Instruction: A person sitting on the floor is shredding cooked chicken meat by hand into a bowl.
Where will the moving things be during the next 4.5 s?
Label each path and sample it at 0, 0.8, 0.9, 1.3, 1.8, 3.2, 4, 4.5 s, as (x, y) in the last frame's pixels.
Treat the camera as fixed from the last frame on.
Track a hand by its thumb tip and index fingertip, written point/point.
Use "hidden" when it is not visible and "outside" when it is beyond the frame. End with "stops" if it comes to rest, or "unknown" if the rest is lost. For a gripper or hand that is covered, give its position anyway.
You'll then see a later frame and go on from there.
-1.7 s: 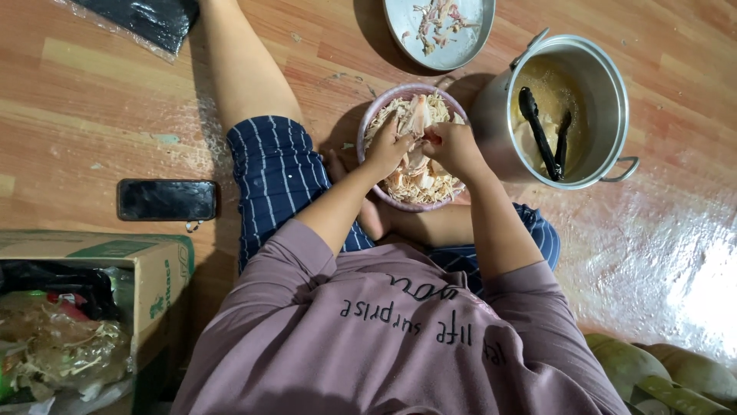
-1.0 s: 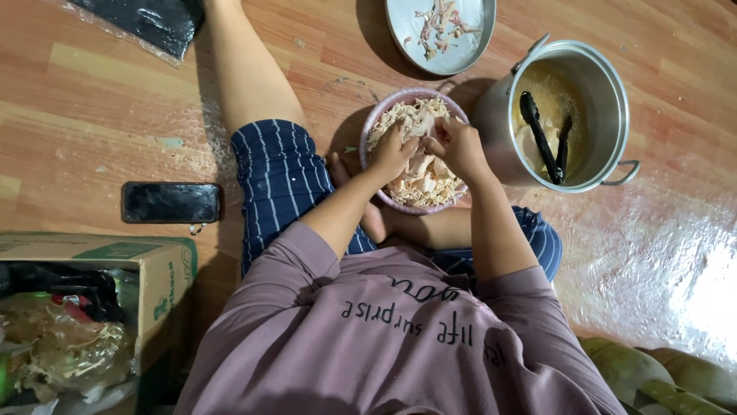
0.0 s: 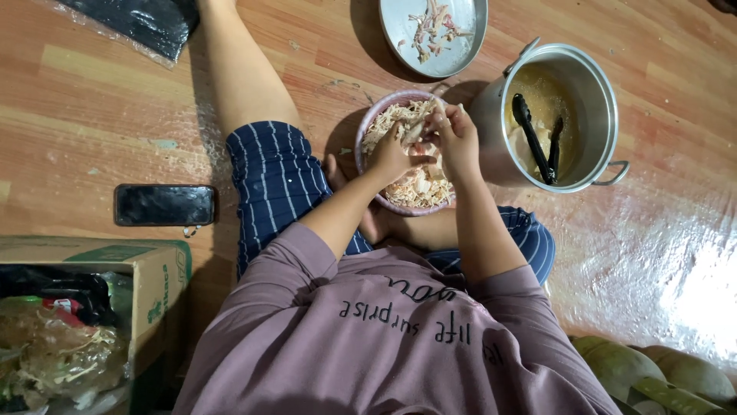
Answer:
chicken bone: (440, 118) (424, 109) (434, 99) (435, 13) hidden hidden hidden hidden
left hand: (436, 163)/(408, 125) (414, 142)/(403, 126) (416, 142)/(404, 125) (402, 140)/(402, 121) (414, 137)/(407, 118) (394, 132)/(388, 136) (389, 144)/(391, 140) (410, 144)/(402, 131)
right hand: (439, 112)/(436, 113) (429, 104)/(425, 106) (440, 92)/(435, 93) (500, 5)/outside (530, 214)/(521, 165) (401, 158)/(411, 144) (431, 156)/(444, 162) (427, 158)/(437, 146)

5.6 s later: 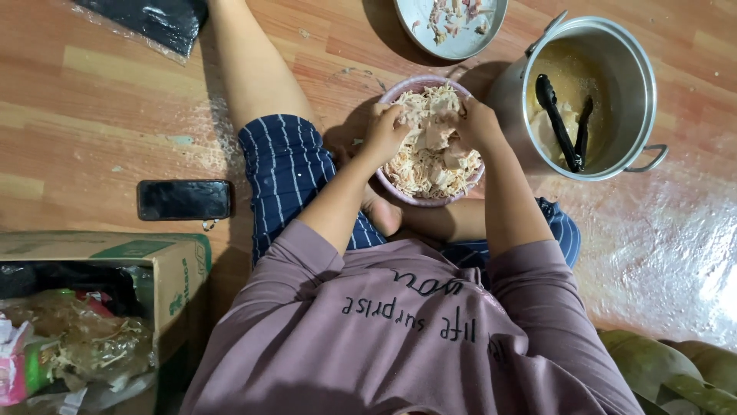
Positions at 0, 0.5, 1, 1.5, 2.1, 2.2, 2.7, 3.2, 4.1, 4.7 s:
cooked chicken meat: (435, 120) (407, 110) (419, 115) (411, 105) (436, 114) (435, 114) (437, 119) (431, 131) (445, 128) (434, 129)
left hand: (414, 127)/(404, 116) (397, 116)/(391, 98) (413, 120)/(403, 100) (409, 113)/(402, 101) (435, 130)/(428, 98) (438, 129)/(430, 96) (439, 125)/(435, 113) (436, 123)/(434, 130) (430, 123)/(431, 129) (434, 131)/(427, 116)
right hand: (444, 121)/(462, 119) (424, 111)/(426, 103) (440, 118)/(441, 111) (423, 122)/(422, 113) (441, 132)/(449, 110) (441, 131)/(453, 116) (433, 131)/(442, 121) (430, 142)/(438, 133) (466, 125)/(465, 121) (440, 140)/(441, 135)

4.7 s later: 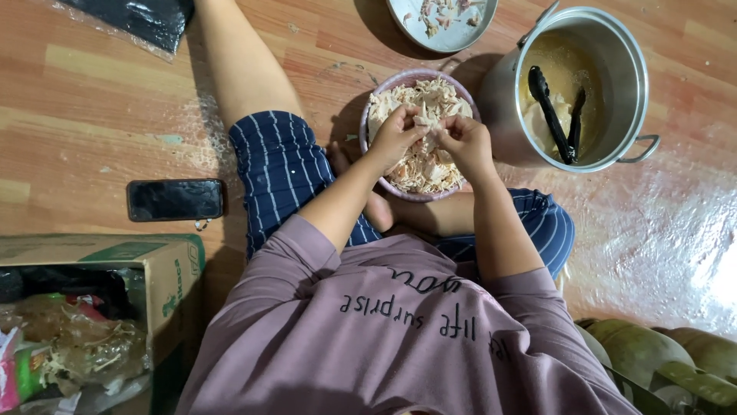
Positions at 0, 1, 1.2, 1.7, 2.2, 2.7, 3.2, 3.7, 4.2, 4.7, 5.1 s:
left hand: (429, 127)/(421, 112) (424, 130)/(422, 124) (418, 126)/(420, 124) (424, 127)/(418, 124) (425, 124)/(419, 114) (429, 130)/(424, 121) (422, 125)/(414, 117) (410, 129)/(417, 108) (417, 127)/(418, 130) (412, 122)/(407, 116) (423, 145)/(421, 129)
right hand: (436, 136)/(436, 131) (435, 129)/(437, 130) (451, 123)/(448, 127) (425, 140)/(431, 134) (432, 135)/(437, 131) (433, 130)/(434, 131) (459, 123)/(453, 119) (416, 138)/(425, 120) (421, 133)/(428, 123) (424, 131)/(426, 120) (430, 138)/(438, 124)

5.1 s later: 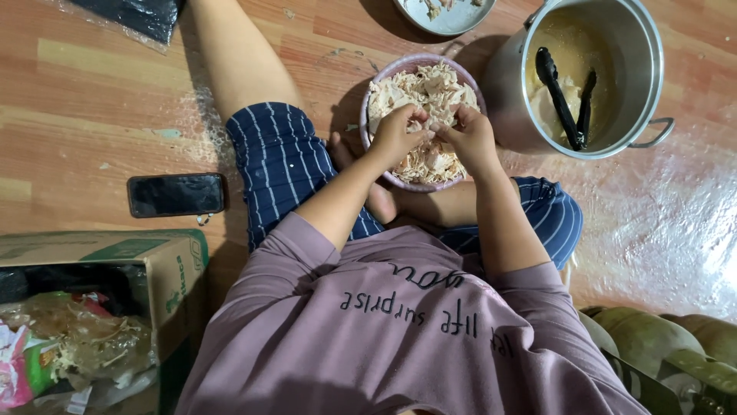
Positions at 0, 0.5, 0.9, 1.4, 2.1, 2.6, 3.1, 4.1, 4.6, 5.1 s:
cooked chicken meat: (431, 123) (439, 119) (437, 115) (428, 117) (439, 142) (441, 128) (435, 128) (440, 120) (434, 126) (443, 125)
left hand: (428, 136)/(426, 119) (430, 119)/(426, 122) (424, 119)/(424, 121) (423, 127)/(419, 100) (419, 124)/(425, 115) (442, 139)/(446, 115) (432, 133)/(429, 119) (429, 122)/(429, 116) stops
right hand: (435, 129)/(444, 115) (464, 120)/(461, 104) (457, 118)/(453, 109) (431, 130)/(433, 118) (439, 158)/(437, 149) (439, 138)/(447, 124) (445, 134)/(445, 128) (453, 127)/(448, 121) (438, 133)/(439, 130) (453, 127)/(452, 122)

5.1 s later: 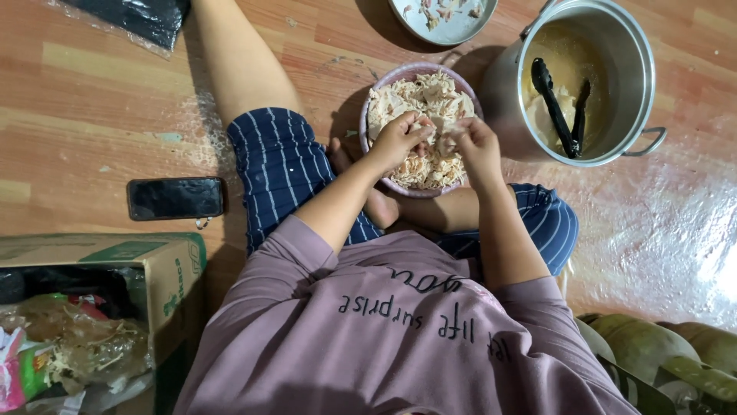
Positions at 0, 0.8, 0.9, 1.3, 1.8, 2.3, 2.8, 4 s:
right hand: (452, 131)/(451, 127) (452, 135)/(456, 117) (441, 134)/(440, 123) (441, 135)/(443, 132) (437, 141)/(441, 134) (446, 138)/(439, 124) (436, 140)/(436, 127) (452, 134)/(446, 130)

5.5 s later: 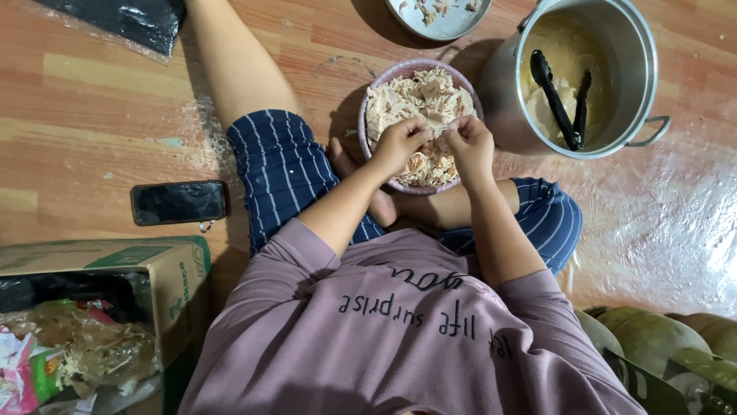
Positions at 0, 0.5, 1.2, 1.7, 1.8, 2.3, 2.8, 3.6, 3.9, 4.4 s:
cooked chicken meat: (440, 129) (430, 135) (427, 115) (412, 120) (412, 121) (447, 106) (421, 98) (404, 105) (402, 103) (392, 106)
left hand: (425, 134)/(428, 131) (419, 135)/(422, 134) (385, 118)/(387, 110) (409, 109)/(370, 96) (403, 112)/(384, 100) (400, 96)/(394, 70) (408, 100)/(402, 100) (397, 129)/(398, 113) (401, 125)/(390, 120) (394, 125)/(381, 108)
right hand: (446, 134)/(448, 130) (429, 137)/(430, 129) (418, 123)/(432, 79) (405, 147)/(414, 101) (415, 136)/(420, 104) (468, 94)/(472, 72) (450, 102)/(448, 80) (413, 133)/(423, 108) (399, 130)/(403, 128) (399, 132)/(402, 127)

